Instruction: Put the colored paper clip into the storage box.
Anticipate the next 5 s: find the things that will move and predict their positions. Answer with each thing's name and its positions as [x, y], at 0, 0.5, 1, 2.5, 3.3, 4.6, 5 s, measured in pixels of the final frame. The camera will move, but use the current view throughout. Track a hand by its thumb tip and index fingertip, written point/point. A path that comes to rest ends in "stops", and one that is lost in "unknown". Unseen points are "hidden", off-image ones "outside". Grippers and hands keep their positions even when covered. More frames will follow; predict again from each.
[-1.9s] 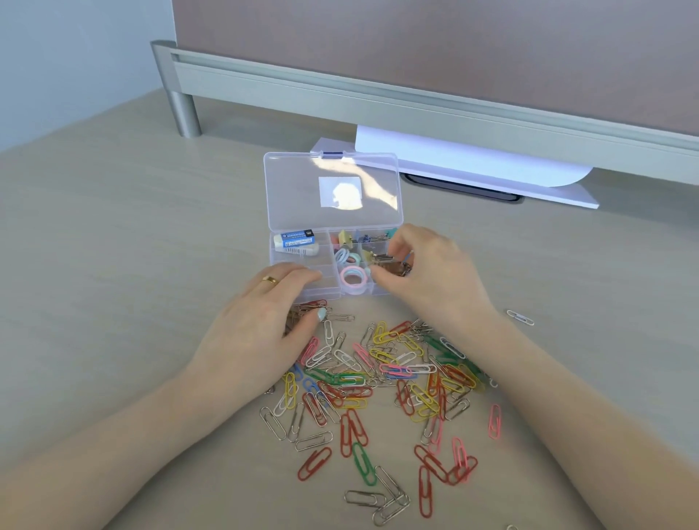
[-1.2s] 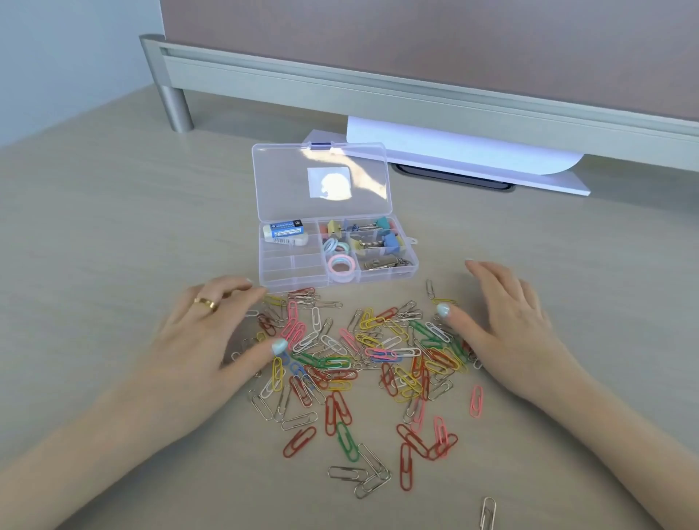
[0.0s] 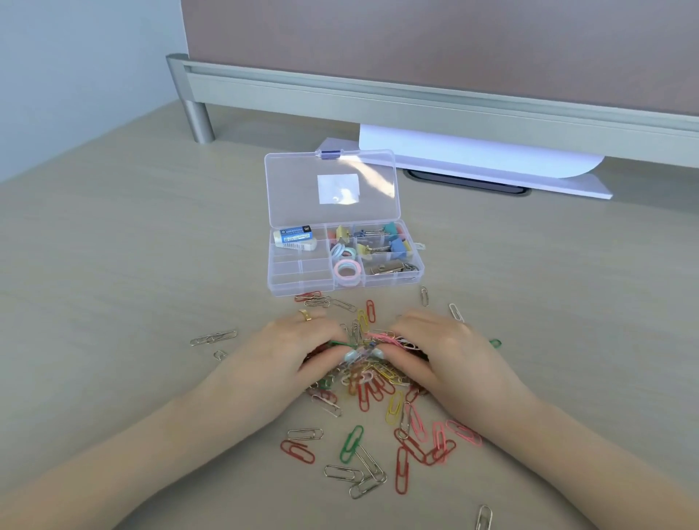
bunch of colored paper clips: [331, 348] [297, 254] [311, 261] [296, 276] stops
bunch of colored paper clips: [393, 342] [405, 331] [405, 336] [296, 256] [290, 258] stops
left hand: [354, 349]/[346, 352] [312, 252]/[301, 267] [328, 254]/[313, 262] [252, 251]/[253, 258] [245, 271]/[256, 270] [314, 417]/[307, 307] [337, 406]/[338, 299]
right hand: [378, 343]/[383, 348] [390, 331]/[404, 346] [390, 334]/[408, 349] [269, 234]/[296, 230] [285, 237]/[276, 232] [346, 314]/[333, 306] [366, 390]/[368, 311]

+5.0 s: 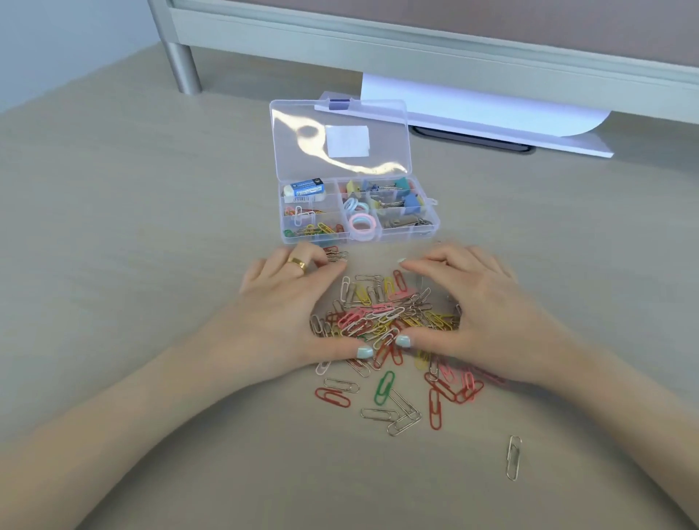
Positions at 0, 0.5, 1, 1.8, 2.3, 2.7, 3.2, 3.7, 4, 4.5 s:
bunch of colored paper clips: hidden [353, 300] [331, 253] [306, 221] [318, 228] stops
bunch of colored paper clips: hidden [395, 306] [400, 297] [354, 224] [303, 198] [294, 203] [303, 206] hidden hidden hidden
left hand: [371, 352]/[359, 253] [367, 299]/[368, 303] [341, 256]/[339, 261] [303, 216]/[311, 216] [261, 215]/[274, 217] [281, 219]/[289, 199] [286, 218]/[303, 209] [300, 222]/[310, 203] [313, 233]/[329, 227] [376, 307]/[366, 261]
right hand: [397, 337]/[391, 264] [380, 316]/[378, 302] [384, 301]/[378, 302] [338, 233]/[340, 237] [299, 203]/[297, 207] [305, 205]/[295, 206] [330, 193]/[313, 199] [367, 256]/[347, 250] [372, 281]/[348, 281] [412, 298]/[423, 249]

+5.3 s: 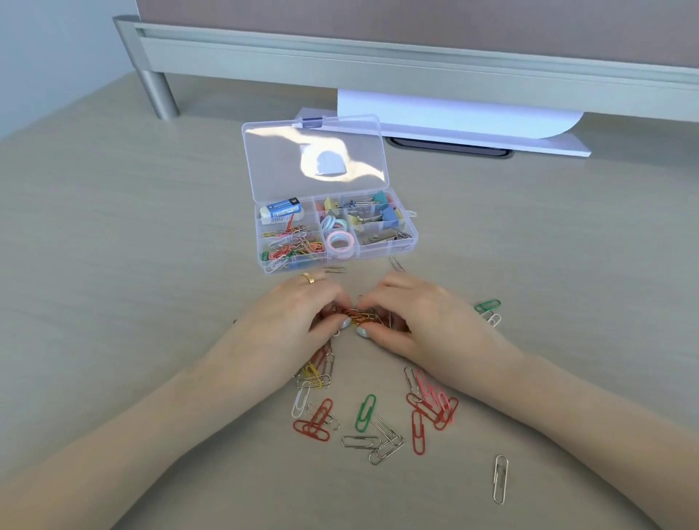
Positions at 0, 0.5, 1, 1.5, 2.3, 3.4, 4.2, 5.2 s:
bunch of colored paper clips: [341, 313] [332, 308] [295, 237] [288, 248] [288, 248] hidden hidden hidden
bunch of colored paper clips: [369, 317] [367, 315] [352, 276] [289, 219] [286, 228] hidden hidden hidden
bunch of colored paper clips: hidden hidden hidden hidden hidden hidden [318, 360] [312, 324]
bunch of colored paper clips: hidden hidden hidden hidden hidden hidden [441, 359] [410, 329]
left hand: [346, 314]/[353, 312] [339, 309]/[344, 314] [290, 239]/[296, 238] [242, 222]/[264, 222] [257, 234]/[276, 217] [278, 244]/[298, 231] [321, 432]/[347, 293] [334, 324]/[347, 331]
right hand: [357, 327]/[351, 311] [363, 320]/[364, 321] [357, 284]/[357, 288] [297, 216]/[297, 224] [307, 208]/[289, 209] [383, 255]/[358, 252] [431, 404]/[437, 309] [388, 335]/[381, 337]

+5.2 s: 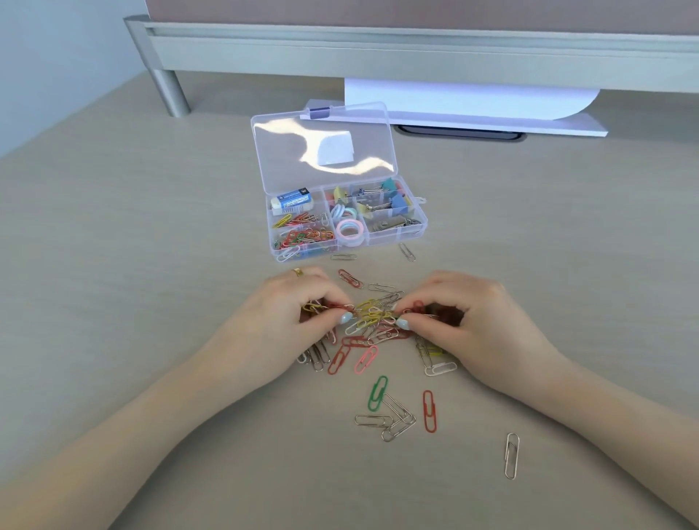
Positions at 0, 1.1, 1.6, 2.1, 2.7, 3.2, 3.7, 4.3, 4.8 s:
bunch of colored paper clips: [324, 309] [297, 205] hidden hidden hidden hidden hidden hidden hidden
bunch of colored paper clips: [421, 311] [429, 285] [306, 204] [295, 226] [303, 237] stops
bunch of colored paper clips: hidden hidden hidden hidden hidden hidden hidden [364, 344] [356, 328]
bunch of colored paper clips: hidden hidden hidden hidden hidden hidden hidden [402, 350] [406, 323]
left hand: [345, 309]/[358, 315] [296, 195]/[300, 202] [292, 248]/[303, 229] [266, 240]/[285, 215] [285, 254]/[300, 234] [355, 380]/[355, 272] [381, 362]/[386, 269] [344, 456]/[326, 296] [387, 356]/[370, 275]
right hand: [399, 319]/[392, 320] [405, 298]/[400, 299] [300, 213]/[297, 218] [288, 234]/[287, 232] [328, 242]/[316, 233] [382, 344]/[348, 300] [408, 308]/[382, 269] [482, 484]/[476, 306] [379, 334]/[372, 294]

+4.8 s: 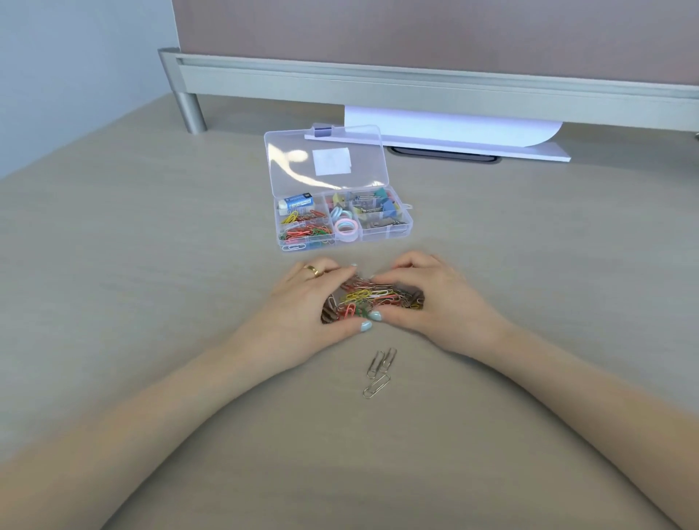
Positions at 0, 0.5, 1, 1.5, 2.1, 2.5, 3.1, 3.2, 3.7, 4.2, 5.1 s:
bunch of colored paper clips: [349, 301] [347, 285] [339, 275] [290, 199] [292, 216] [289, 214] [301, 214] stops
bunch of colored paper clips: [391, 297] [387, 282] [389, 268] [365, 230] [308, 202] [301, 224] stops
bunch of colored paper clips: hidden hidden hidden hidden hidden hidden hidden hidden hidden [325, 296] [349, 294]
bunch of colored paper clips: hidden hidden hidden hidden hidden hidden hidden hidden hidden [408, 296] [393, 292]
left hand: [375, 321]/[362, 262] [354, 287]/[360, 291] [345, 279]/[350, 278] [292, 200]/[291, 206] [283, 214]/[296, 204] [275, 222]/[289, 215] [287, 227]/[300, 230] [293, 239]/[303, 240] [348, 344]/[345, 254] [324, 362]/[315, 256] [367, 298]/[376, 289]
right hand: [369, 310]/[363, 278] [381, 292]/[375, 287] [393, 277]/[387, 278] [366, 238]/[360, 236] [311, 206]/[306, 206] [301, 226]/[296, 224] [335, 221]/[326, 230] [348, 248]/[337, 253] [367, 316]/[338, 288] [416, 393]/[440, 274] [384, 302]/[368, 289]

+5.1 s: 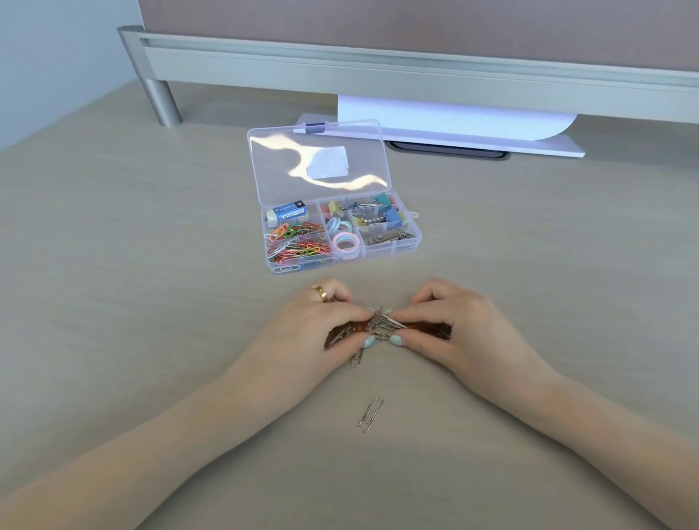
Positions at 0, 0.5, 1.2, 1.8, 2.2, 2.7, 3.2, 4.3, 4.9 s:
bunch of colored paper clips: [353, 328] [341, 323] [306, 218] [293, 231] stops
bunch of colored paper clips: [404, 325] [408, 321] [411, 306] [342, 229] [293, 236] [297, 248] stops
bunch of colored paper clips: hidden hidden [347, 341] [347, 341] [347, 341] [347, 341] [347, 341] [354, 339] [358, 326]
left hand: [375, 335]/[384, 321] [353, 317]/[372, 320] [308, 218]/[319, 219] [267, 247]/[282, 238] [262, 245]/[279, 231] [269, 249]/[270, 232] [272, 249]/[276, 231] [351, 390]/[376, 304] [352, 320]/[353, 326]
right hand: [393, 335]/[376, 322] [400, 318]/[391, 327] [402, 304]/[392, 320] [338, 237]/[329, 247] [295, 238]/[288, 243] [301, 216]/[304, 221] [312, 213]/[294, 206] [360, 374]/[359, 305] [364, 314]/[360, 321]

